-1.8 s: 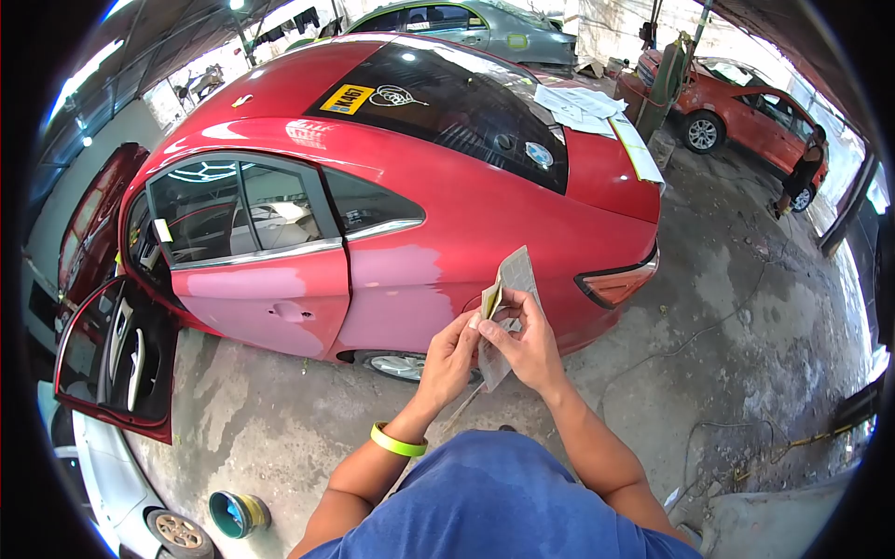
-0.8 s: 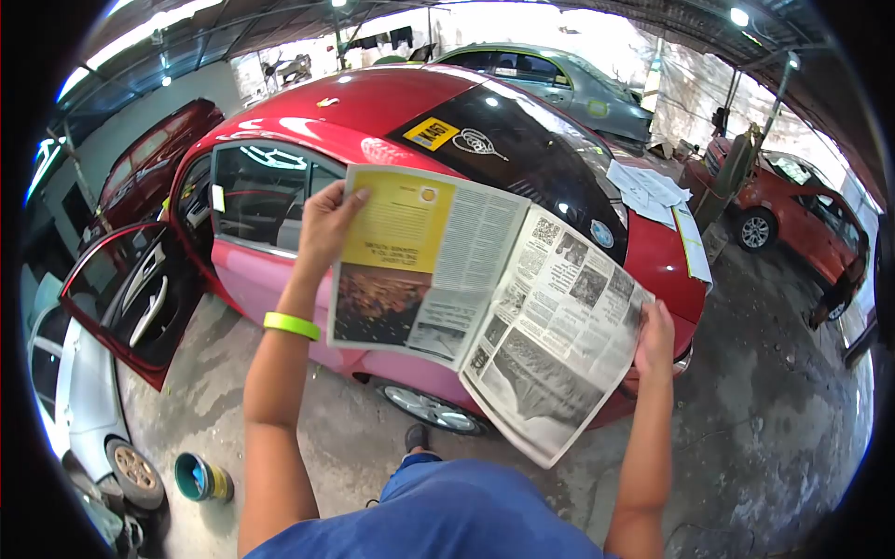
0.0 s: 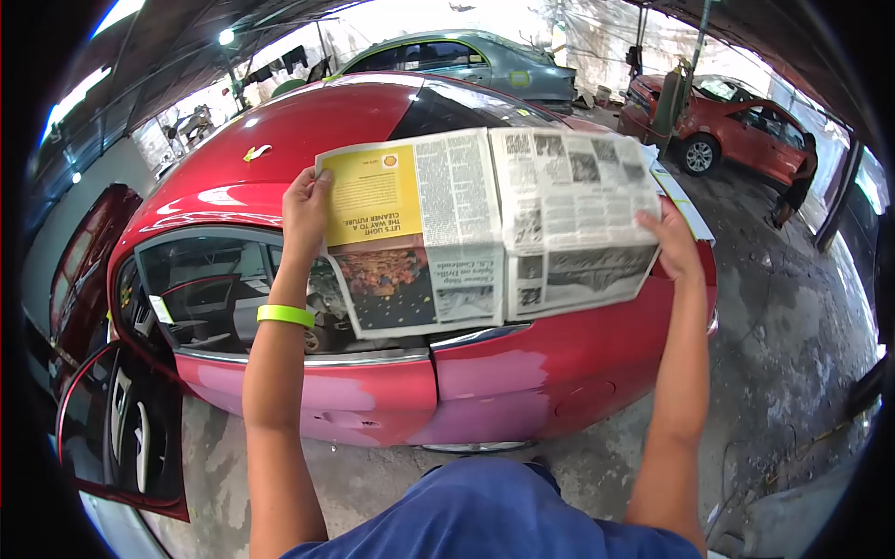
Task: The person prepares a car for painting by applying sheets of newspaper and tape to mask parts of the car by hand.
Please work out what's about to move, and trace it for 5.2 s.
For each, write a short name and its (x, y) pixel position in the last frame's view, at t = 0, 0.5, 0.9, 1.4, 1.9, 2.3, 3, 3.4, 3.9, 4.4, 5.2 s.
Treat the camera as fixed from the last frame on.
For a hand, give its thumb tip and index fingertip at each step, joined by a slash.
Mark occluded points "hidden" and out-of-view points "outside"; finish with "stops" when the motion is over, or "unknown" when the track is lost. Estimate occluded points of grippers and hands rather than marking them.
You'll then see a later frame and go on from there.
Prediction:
Wall Street Journal newspaper: (496, 228) (486, 215) (526, 261) (558, 262) (584, 251) (705, 343) (677, 379) (661, 395) (661, 409) (662, 418) (641, 431)
left hand: (324, 172)/(333, 171) (347, 192)/(354, 177) (398, 241)/(406, 224) (410, 256)/(417, 238) (415, 249)/(406, 227) (728, 324)/(718, 278) (695, 342)/(712, 335) (675, 351)/(682, 345) (694, 344)/(688, 343) (694, 351)/(690, 352) (685, 339)/(687, 344)
right hand: (637, 214)/(631, 202) (587, 459)/(541, 397) (674, 240)/(658, 231) (670, 255)/(657, 251) (692, 244)/(691, 249) (730, 280)/(719, 274) (734, 334)/(735, 326) (700, 341)/(694, 336) (705, 341)/(696, 339) (706, 347)/(694, 348) (697, 338)/(685, 340)

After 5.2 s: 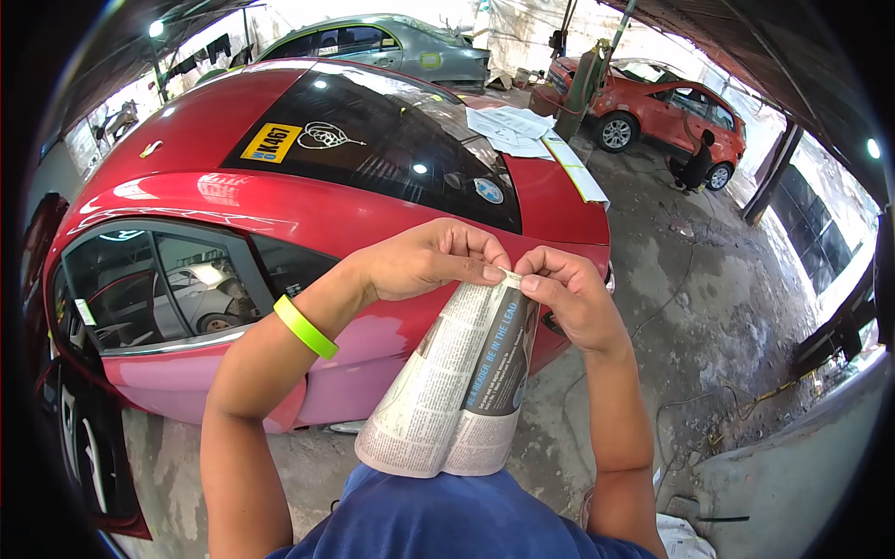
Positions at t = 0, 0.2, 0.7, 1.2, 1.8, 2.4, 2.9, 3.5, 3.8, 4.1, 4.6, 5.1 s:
Wall Street Journal newspaper: (461, 384) (462, 375) (439, 364) (423, 373) (424, 363) (419, 364) (417, 376) (423, 376) (422, 375) (431, 379) (423, 385) (433, 371)
left hand: (499, 276)/(509, 284) (499, 281)/(503, 283) (486, 277)/(492, 281) (485, 278)/(488, 281) (488, 268)/(491, 276) (489, 281)/(491, 284) (485, 280)/(492, 285) (478, 281)/(483, 280) (475, 287)/(481, 284) (477, 287)/(481, 287) (485, 289)/(481, 294) (469, 291)/(463, 290)
right hand: (523, 277)/(513, 281) (525, 279)/(513, 284) (512, 280)/(518, 271) (504, 287)/(513, 281) (514, 273)/(520, 266) (501, 295)/(510, 283) (492, 291)/(499, 277) (498, 284)/(507, 274) (496, 288)/(506, 274) (503, 290)/(512, 283) (497, 293)/(506, 284) (504, 306)/(517, 271)

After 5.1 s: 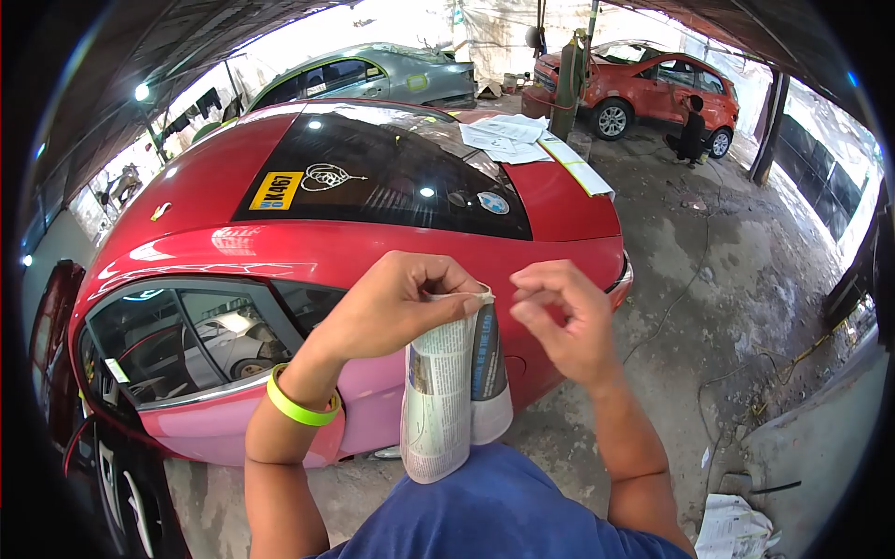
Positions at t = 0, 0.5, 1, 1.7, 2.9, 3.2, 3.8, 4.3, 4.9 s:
Wall Street Journal newspaper: (454, 384) (504, 264) (499, 305) (477, 357) (468, 371) (474, 383) (484, 385) (487, 374) (512, 368)
left hand: (477, 306)/(472, 305) (491, 243)/(479, 232) (498, 302)/(506, 287) (510, 289)/(516, 285) (507, 306)/(504, 304) (510, 322)/(510, 320) (514, 319)/(516, 319) (521, 312)/(521, 312) (533, 310)/(537, 306)
right hand: (514, 314)/(521, 279) (548, 268)/(560, 265) (494, 329)/(499, 321) (532, 276)/(528, 263) (530, 298)/(538, 297) (530, 316)/(538, 311) (545, 313)/(547, 303) (535, 307)/(536, 291) (546, 298)/(552, 290)

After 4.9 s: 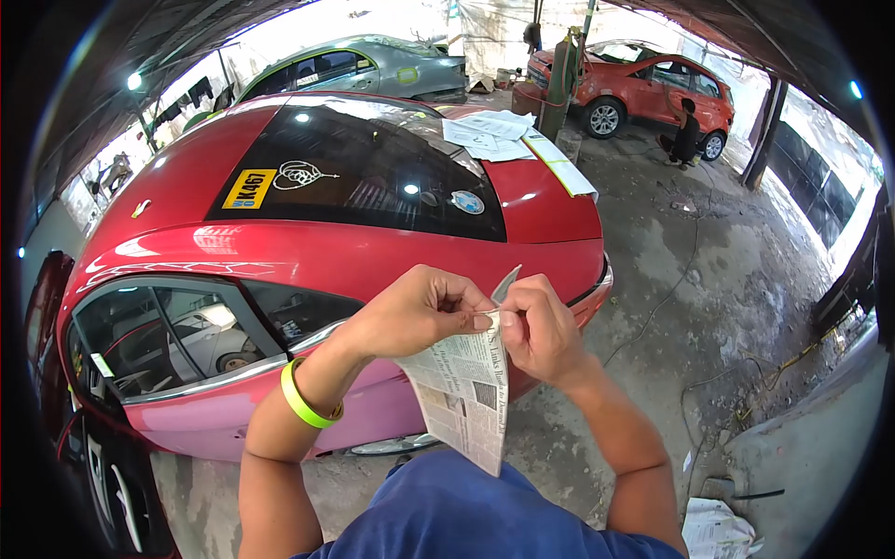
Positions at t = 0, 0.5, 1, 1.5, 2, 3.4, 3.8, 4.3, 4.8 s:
Wall Street Journal newspaper: (461, 384) (478, 362) (491, 378) (398, 296) (200, 187) (215, 196) (220, 213) (232, 217) (220, 214)
single newspaper page with tables: hidden hidden hidden hidden hidden (182, 210) (185, 216) (145, 220) (114, 229)
left hand: (486, 325)/(492, 320) (481, 318)/(484, 316) (524, 328)/(532, 318) (330, 258)/(333, 256) (152, 189)/(171, 170) (143, 175)/(147, 177) (160, 166)/(154, 165) (179, 187)/(174, 188) (137, 172)/(139, 173)
right hand: (501, 312)/(507, 304) (606, 253)/(590, 260) (587, 369)/(550, 390) (566, 241)/(542, 231) (144, 148)/(148, 155) (299, 110)/(299, 111) (315, 177)/(322, 176) (311, 177)/(319, 177) (314, 163)/(322, 164)

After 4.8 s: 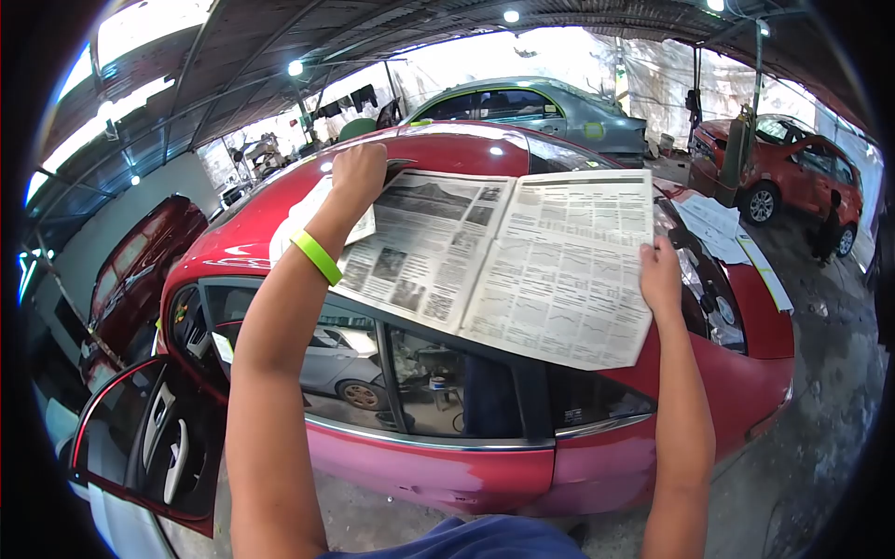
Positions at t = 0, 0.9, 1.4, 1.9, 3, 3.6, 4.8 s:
Wall Street Journal newspaper: (492, 259) (697, 382) (714, 490) outside hidden hidden hidden
left hand: (372, 161)/(372, 163) (646, 471)/(680, 444) (655, 548)/(661, 542) outside unknown
right hand: (641, 246)/(643, 248) (832, 473)/(837, 429) (804, 479)/(758, 476) (744, 551)/(763, 503) unknown

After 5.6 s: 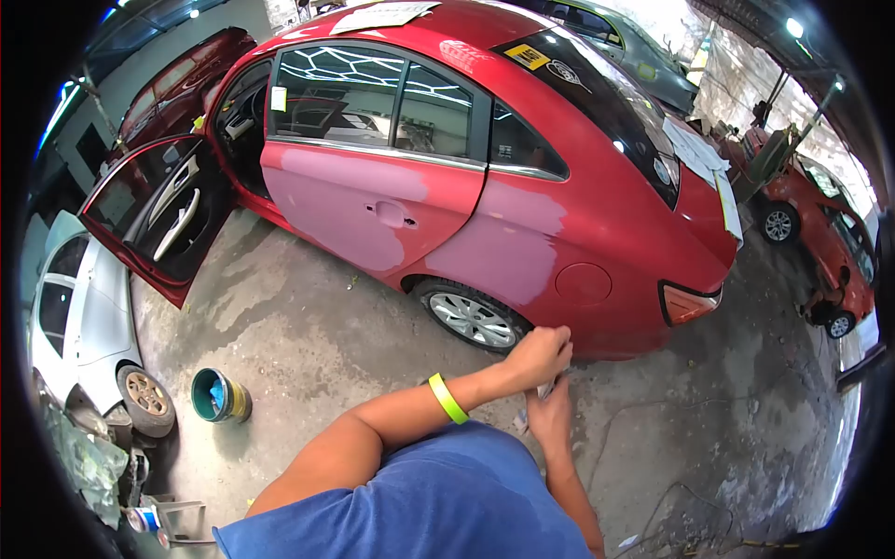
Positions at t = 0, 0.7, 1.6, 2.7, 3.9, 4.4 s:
Wall Street Journal newspaper: (538, 395) (509, 389) (465, 397) (419, 329) (513, 454) (600, 492)
red rear car door with pink primer patch: (371, 154) (369, 149) (239, 237) (230, 216) stops
left hand: (572, 345)/(559, 348) (493, 158)/(493, 146) (178, 291)/(146, 288) (151, 278)/(135, 269) (552, 440)/(561, 430) (611, 473)/(611, 471)
right hand: (533, 379)/(548, 371) (517, 406)/(519, 411) (476, 396)/(482, 395) (429, 328)/(432, 326) (569, 445)/(571, 445) (650, 481)/(653, 476)

